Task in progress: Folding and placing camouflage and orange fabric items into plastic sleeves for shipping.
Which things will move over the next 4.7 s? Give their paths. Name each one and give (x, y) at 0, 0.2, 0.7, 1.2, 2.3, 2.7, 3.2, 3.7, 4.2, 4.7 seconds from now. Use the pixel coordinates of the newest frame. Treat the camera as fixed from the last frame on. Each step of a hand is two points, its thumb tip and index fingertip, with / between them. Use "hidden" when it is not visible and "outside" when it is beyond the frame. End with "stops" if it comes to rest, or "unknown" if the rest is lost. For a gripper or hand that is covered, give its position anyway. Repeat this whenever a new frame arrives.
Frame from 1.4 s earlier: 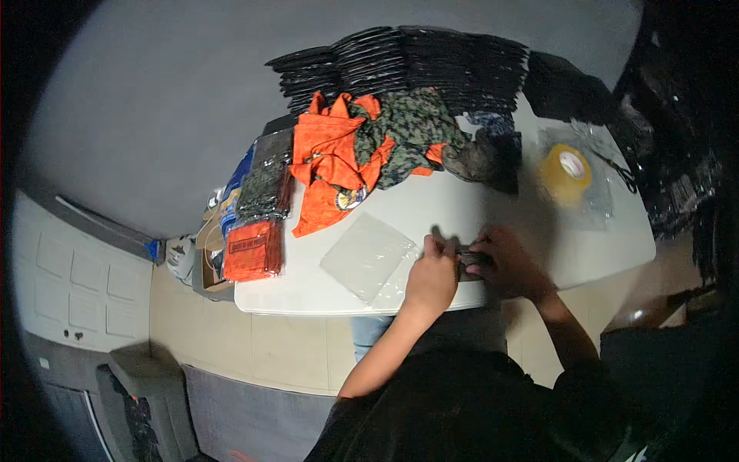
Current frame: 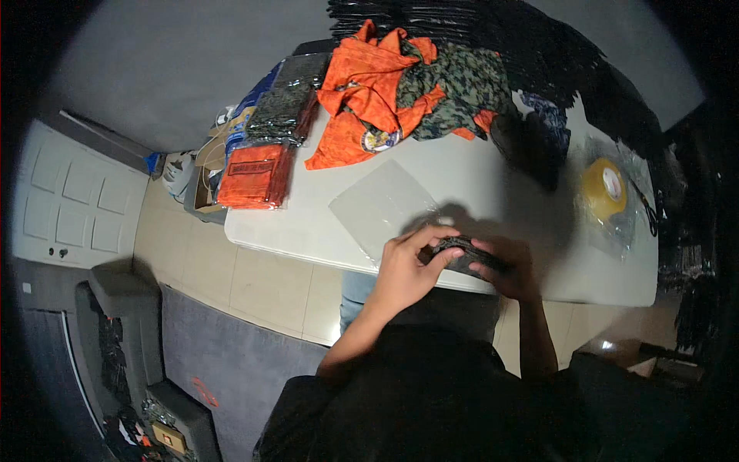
folded dark camouflage fabric: (464, 255) (471, 250) (482, 240) (460, 254) (447, 247) (436, 238) (427, 228) (429, 227) (434, 238) (429, 213)
clear plastic sleeve: (383, 209) (383, 209) (385, 219) (383, 216) (392, 210) (403, 200) (417, 202) (422, 213) (423, 215) (432, 213)
left hand: (454, 254)/(449, 235) (428, 273)/(418, 228) (394, 275)/(395, 260) (390, 234)/(390, 225) (404, 240)/(399, 239) (411, 238)/(406, 238) (426, 242)/(422, 239) (452, 252)/(447, 250) (440, 238)/(438, 234) (456, 260)/(451, 255)
right hand: (469, 274)/(471, 243) (475, 264)/(476, 236) (487, 251)/(492, 224) (466, 257)/(473, 234) (448, 245)/(457, 228) (439, 252)/(444, 234) (440, 251)/(435, 235) (429, 252)/(431, 233) (443, 271)/(447, 249) (433, 248)/(435, 228)

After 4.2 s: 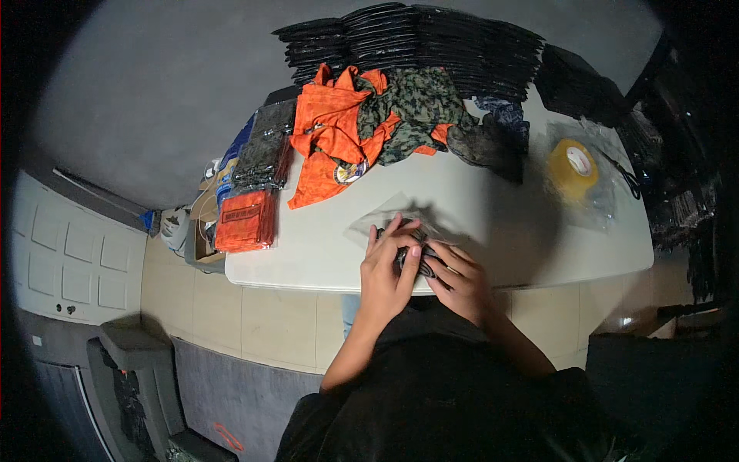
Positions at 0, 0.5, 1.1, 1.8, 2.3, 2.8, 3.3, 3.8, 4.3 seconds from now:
folded dark camouflage fabric: (413, 251) (405, 228) (405, 232) (406, 232) (409, 231) (412, 230) (419, 229) (422, 231) (410, 239)
clear plastic sleeve: (398, 231) (409, 228) (407, 231) (407, 231) (408, 230) (411, 229) (418, 230) (422, 231) (411, 238)
left hand: (415, 248)/(413, 245) (434, 266)/(429, 262) (431, 267)/(428, 265) (433, 270)/(428, 266) (437, 274)/(430, 271) (438, 271)/(431, 269) (442, 270)/(436, 260) (377, 223)/(375, 217) (403, 194)/(401, 191)
right hand: (429, 280)/(427, 258) (415, 260)/(412, 241) (424, 280)/(419, 255) (423, 287)/(420, 255) (413, 265)/(406, 231) (412, 266)/(403, 231) (407, 263)/(399, 225) (398, 285)/(399, 229) (401, 304)/(391, 245)

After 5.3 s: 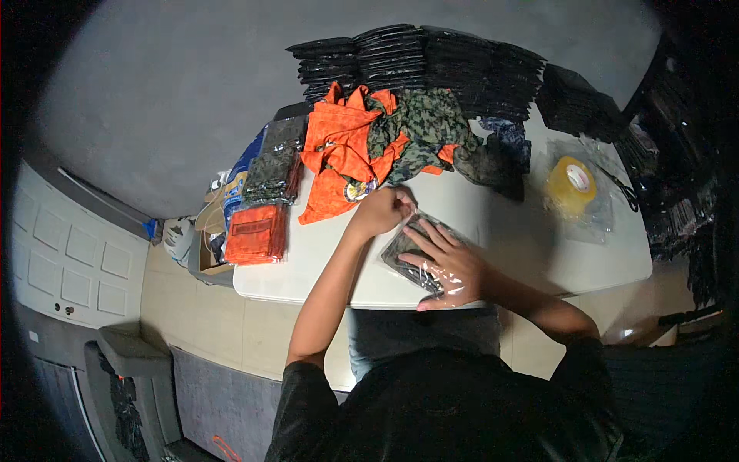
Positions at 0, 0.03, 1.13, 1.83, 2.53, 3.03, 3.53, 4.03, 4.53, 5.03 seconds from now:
folded dark camouflage fabric: (423, 252) (422, 253) (419, 247) (417, 244) (424, 245) (427, 245) (430, 245) (435, 246) (438, 246) (442, 255)
clear plastic sleeve: (424, 253) (424, 254) (420, 248) (418, 244) (424, 245) (427, 245) (430, 245) (435, 247) (438, 246) (444, 257)
left hand: (409, 211)/(408, 208) (409, 210)/(408, 208) (415, 206)/(413, 204) (463, 268)/(459, 251) (467, 274)/(465, 258) (463, 273)/(460, 255) (469, 263)/(465, 247) (474, 291)/(483, 272) (440, 274)/(448, 256) (399, 257)/(406, 242)
right hand: (419, 311)/(404, 257) (419, 311)/(404, 257) (423, 321)/(402, 265) (406, 273)/(399, 247) (413, 274)/(400, 259) (425, 269)/(424, 233) (431, 256)/(426, 226) (422, 287)/(412, 252) (423, 303)/(416, 257) (439, 327)/(422, 275)

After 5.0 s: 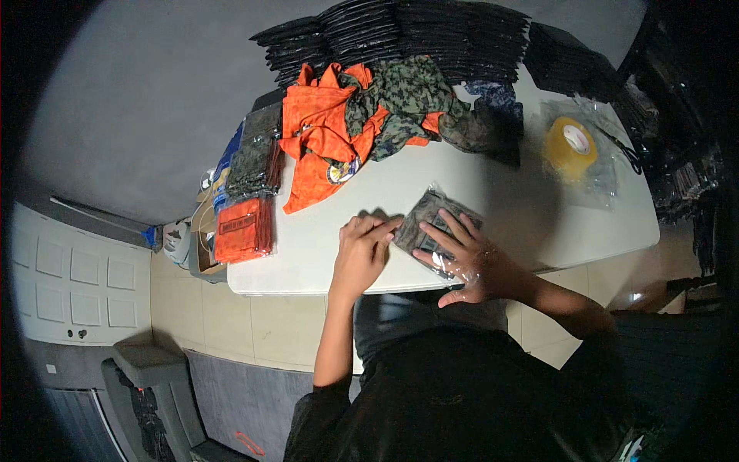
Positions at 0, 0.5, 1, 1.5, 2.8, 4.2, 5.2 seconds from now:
folded dark camouflage fabric: (436, 231) (435, 230) (442, 231) (438, 226) (421, 181) (412, 148) (406, 210)
clear plastic sleeve: (439, 233) (437, 232) (442, 231) (437, 228) (421, 178) (412, 151) (406, 211)
left hand: (392, 237)/(397, 221) (384, 242)/(397, 223) (410, 241)/(402, 229) (405, 245)/(392, 234) (396, 172)/(393, 154) (382, 162)/(381, 147) (391, 266)/(404, 258)
right hand: (440, 308)/(417, 254) (434, 309)/(416, 250) (435, 303)/(424, 244) (452, 281)/(442, 255) (476, 171)/(481, 164) (447, 150)/(443, 146) (389, 229)/(371, 199)

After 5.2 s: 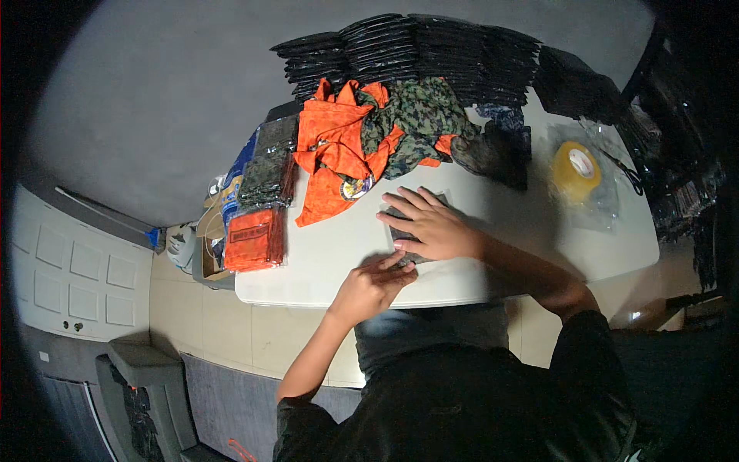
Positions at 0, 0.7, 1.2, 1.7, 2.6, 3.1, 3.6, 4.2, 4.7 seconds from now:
folded dark camouflage fabric: (417, 228) (424, 229) (423, 232) (424, 231) (426, 232) (430, 233) (432, 231) (424, 232) (425, 230)
clear plastic sleeve: (417, 229) (424, 233) (423, 234) (424, 233) (426, 233) (430, 233) (432, 231) (424, 232) (425, 230)
left hand: (400, 281)/(413, 274) (401, 276)/(407, 272) (396, 282)/(404, 276) (400, 274)/(403, 268) (399, 259)/(392, 254) (399, 254)/(388, 250) (404, 249)/(393, 252) (400, 251)/(384, 248) (395, 249)/(384, 253)
right hand: (399, 245)/(383, 216) (464, 274)/(461, 259) (465, 272)/(461, 265) (468, 270)/(466, 265) (460, 255)/(466, 257) (462, 255)/(467, 219) (462, 248)/(464, 220) (430, 241)/(433, 211) (403, 243)/(401, 209)

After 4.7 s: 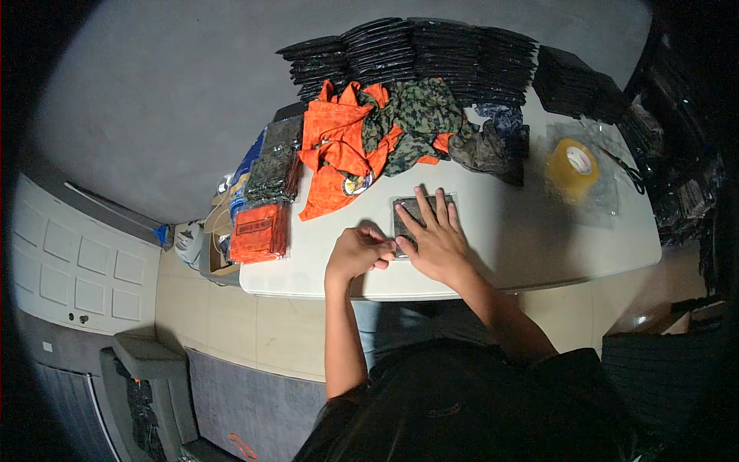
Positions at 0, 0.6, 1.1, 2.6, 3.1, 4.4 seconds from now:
folded dark camouflage fabric: (424, 226) (427, 225) (435, 259) (416, 234) (344, 179) (288, 143)
clear plastic sleeve: (424, 226) (427, 225) (435, 259) (416, 234) (344, 179) (288, 143)
left hand: (395, 244)/(384, 248) (421, 281)/(413, 241) (405, 264)/(406, 248) (397, 239)/(376, 216) (312, 188)/(303, 174) (301, 121)/(269, 131)
right hand: (402, 239)/(401, 206) (425, 280)/(434, 227) (460, 263)/(457, 243) (412, 207)/(416, 201) (413, 178)/(407, 171) (421, 203)/(415, 197)

